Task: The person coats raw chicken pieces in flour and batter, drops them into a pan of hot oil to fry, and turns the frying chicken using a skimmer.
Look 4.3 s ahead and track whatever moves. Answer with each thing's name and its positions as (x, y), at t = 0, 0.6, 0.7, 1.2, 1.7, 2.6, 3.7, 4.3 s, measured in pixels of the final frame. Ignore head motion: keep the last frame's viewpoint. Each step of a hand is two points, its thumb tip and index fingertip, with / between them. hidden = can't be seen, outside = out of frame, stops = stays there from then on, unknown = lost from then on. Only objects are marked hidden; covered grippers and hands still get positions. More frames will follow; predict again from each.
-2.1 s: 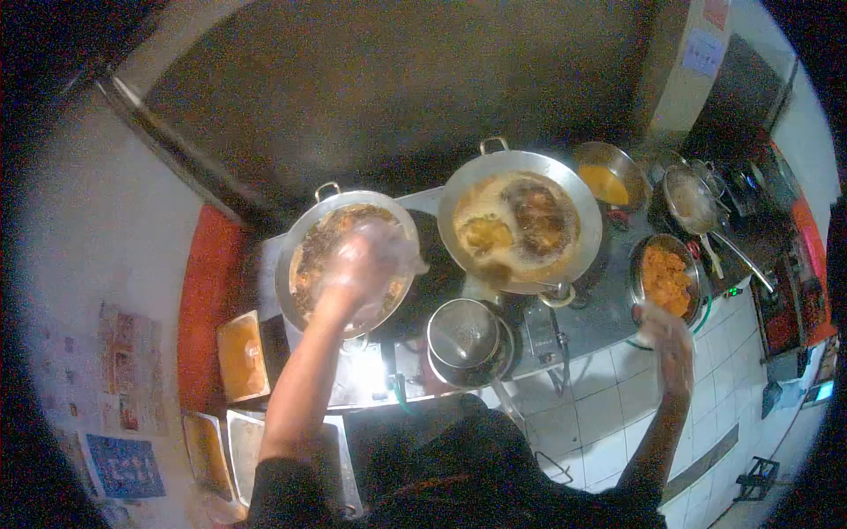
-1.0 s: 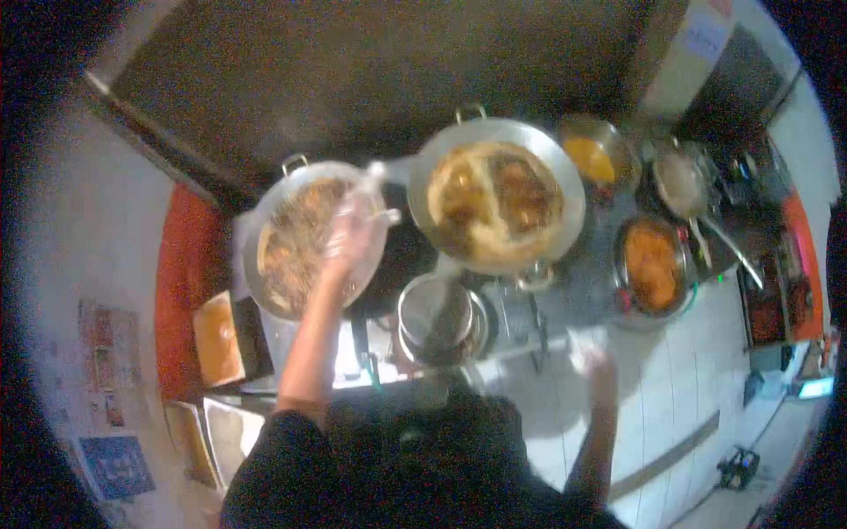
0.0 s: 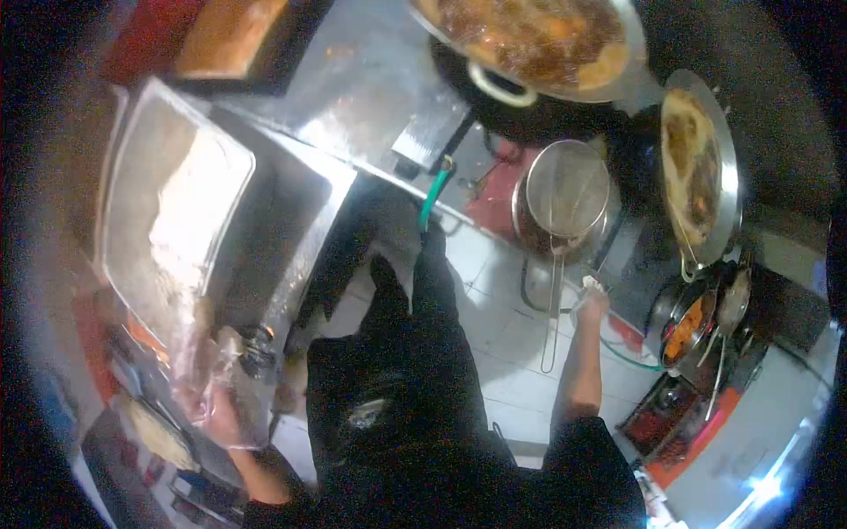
flour-coated chicken piece: hidden hidden hidden hidden (152, 212) (190, 199) hidden hidden
left hand: (215, 368)/(184, 344) (213, 389)/(193, 380) (211, 390)/(193, 381) (185, 379)/(158, 370) (182, 231)/(185, 228) (176, 208)/(170, 198) (151, 215)/(144, 206) (164, 219)/(154, 209)
right hand: (582, 283)/(586, 281) (584, 283)/(587, 286) (585, 281)/(588, 285) (599, 303)/(600, 284) (193, 225)/(193, 204) (214, 182)/(215, 153) (144, 191)/(154, 185) (153, 168)/(160, 169)

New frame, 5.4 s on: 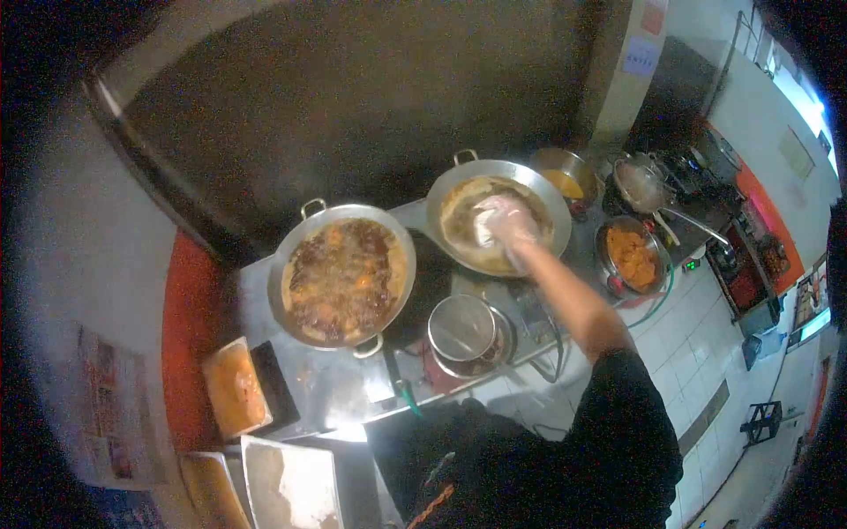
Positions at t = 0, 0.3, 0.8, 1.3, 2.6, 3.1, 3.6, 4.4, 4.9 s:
flour-coated chicken piece: (486, 225) (528, 200) hidden hidden hidden hidden hidden hidden hidden
left hand: (273, 494)/(269, 493) (276, 431)/(271, 430) (246, 348)/(244, 339) (472, 176)/(468, 168) (226, 457)/(198, 430) (315, 516)/(312, 513) (298, 509)/(296, 505) (287, 510)/(277, 505) (286, 511)/(273, 509)
right hand: (492, 220)/(492, 207) (526, 189)/(527, 187) (560, 178)/(556, 171) (658, 290)/(655, 292) (418, 373)/(396, 346) (316, 493)/(312, 485) (297, 493)/(292, 484) (299, 484)/(294, 476) (297, 479)/(290, 472)

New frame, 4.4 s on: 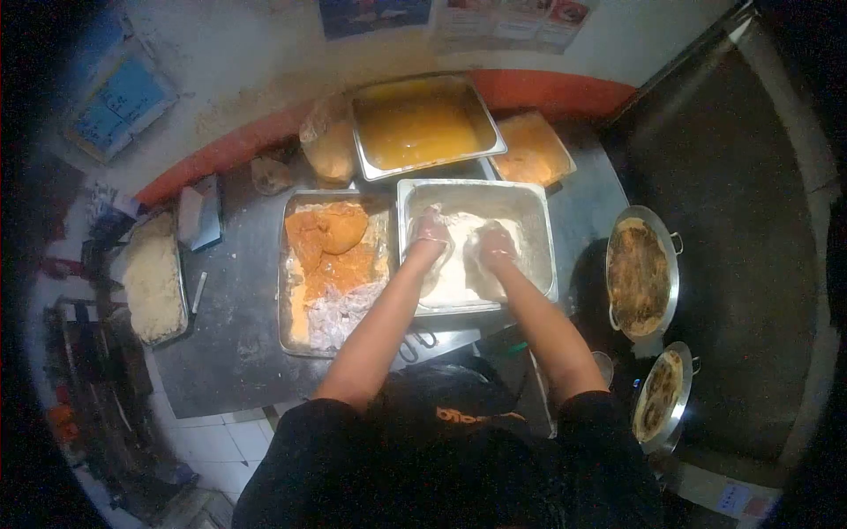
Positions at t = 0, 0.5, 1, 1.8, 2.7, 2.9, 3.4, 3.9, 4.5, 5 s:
flour-coated chicken piece: (467, 241) (469, 235) (480, 232) (492, 238) (608, 233) (686, 286) (696, 392) (673, 368) (713, 400) hidden
left hand: (438, 223)/(437, 208) (440, 224)/(432, 203) (441, 220)/(437, 205) (438, 217)/(438, 203) (439, 220)/(437, 210) (444, 219)/(443, 215) (515, 269)/(511, 243) (540, 286)/(532, 265) (558, 303)/(557, 264) (440, 327)/(446, 302)
right hand: (481, 245)/(486, 238) (496, 248)/(494, 236) (504, 246)/(502, 249) (508, 239)/(510, 242) (639, 234)/(632, 233) (702, 296)/(697, 290) (702, 391)/(700, 393) (681, 372)/(680, 374) (686, 436)/(687, 426) (654, 387)/(655, 374)

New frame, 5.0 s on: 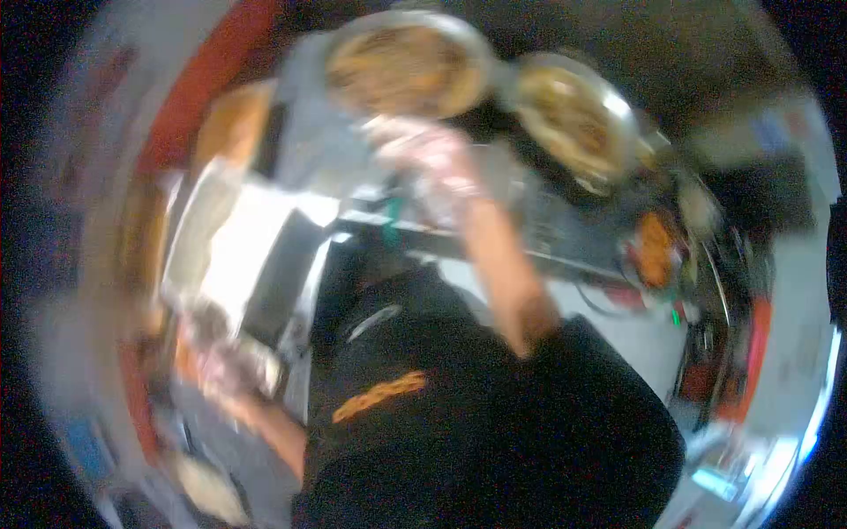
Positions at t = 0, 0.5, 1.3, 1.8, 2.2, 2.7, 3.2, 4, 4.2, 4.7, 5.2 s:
raw chicken piece: hidden hidden hidden (249, 404) (241, 417) (258, 420) (250, 399) (142, 306) (138, 275) (150, 247) (165, 243)
raw chicken piece: hidden hidden hidden (231, 368) (235, 379) (248, 376) (242, 371) (154, 287) (143, 266) (154, 230) (155, 228)
left hand: (229, 349)/(213, 331) (246, 445)/(227, 435) (241, 420)/(234, 419) (224, 433)/(222, 433) (216, 442)/(214, 441) (232, 443)/(231, 443) (227, 433)/(224, 429) (112, 339)/(112, 324) (116, 293)/(111, 284) (126, 252)/(126, 258) (134, 246)/(135, 254)
right hand: (407, 151)/(394, 138) (229, 397)/(214, 377) (226, 378)/(225, 372) (201, 381)/(196, 370) (203, 378)/(201, 375) (230, 384)/(226, 375) (227, 394)/(228, 389) (119, 306)/(116, 303) (106, 273)/(105, 272) (131, 229)/(135, 222) (128, 233)/(134, 224)

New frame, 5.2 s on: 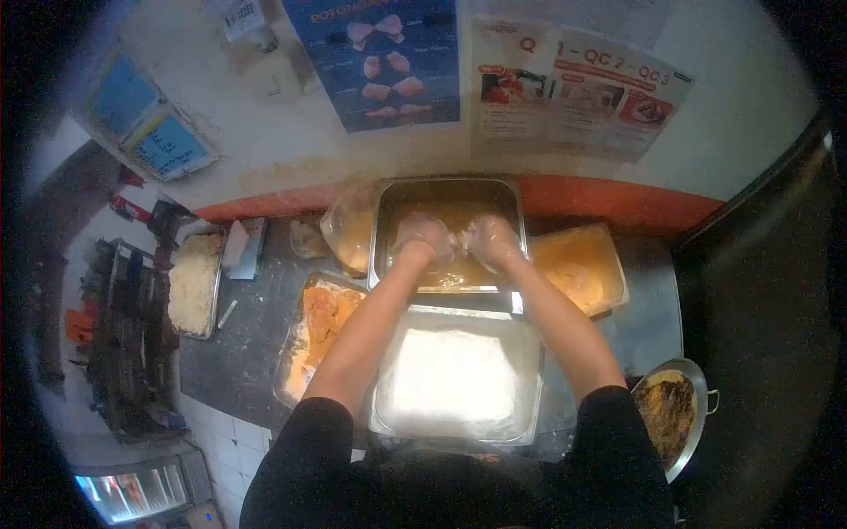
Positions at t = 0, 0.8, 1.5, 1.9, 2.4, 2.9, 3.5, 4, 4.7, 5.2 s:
raw chicken piece: (451, 245) (428, 236) (432, 331) (435, 380) stops
raw chicken piece: (468, 243) (476, 245) (480, 375) stops
raw chicken piece: hidden hidden hidden (332, 366) (335, 348) (379, 253) (436, 262) (434, 230) (432, 325) (423, 349)
raw chicken piece: hidden hidden hidden (353, 356) (342, 342) (427, 261) (469, 260) (453, 239) (475, 343) (449, 350)
left hand: (446, 242)/(436, 237) (430, 264)/(421, 253) (311, 391)/(305, 375) (318, 377)/(314, 372) (306, 375)/(310, 366) (339, 295)/(344, 278) (420, 254)/(420, 254) (418, 240)/(416, 237) (400, 358)/(407, 340) (314, 404)/(316, 395)
right hand: (462, 240)/(474, 241) (479, 265)/(483, 255) (358, 400)/(350, 384) (333, 367)/(334, 358) (309, 368)/(311, 356) (403, 256)/(416, 251) (462, 249)/(466, 248) (457, 229)/(461, 230) (462, 354)/(465, 333) (330, 400)/(335, 387)

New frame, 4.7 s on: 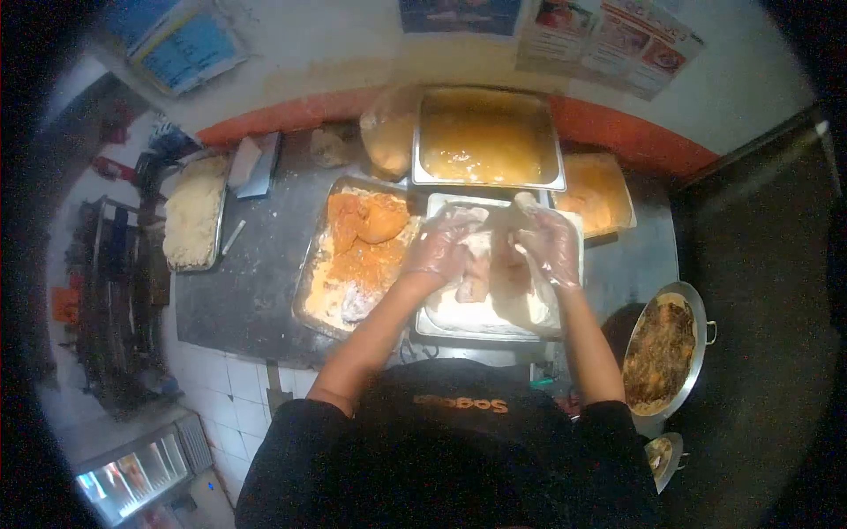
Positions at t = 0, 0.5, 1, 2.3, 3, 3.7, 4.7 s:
raw chicken piece: (470, 225) (459, 249) stops
raw chicken piece: (517, 239) (491, 246) stops
raw chicken piece: (360, 305) (360, 305) (355, 289) (497, 165) (503, 148) (529, 242) (529, 242)
left hand: (462, 240)/(470, 221) (344, 319)/(344, 309) (346, 307)/(347, 291) (312, 300)/(323, 284) (345, 287)/(346, 267) (466, 285)/(475, 276) (472, 286)/(483, 289)
right hand: (526, 234)/(528, 213) (365, 308)/(369, 294) (362, 288)/(370, 283) (486, 156)/(494, 151) (507, 137)/(509, 137) (546, 266)/(548, 264) (512, 273)/(500, 265)

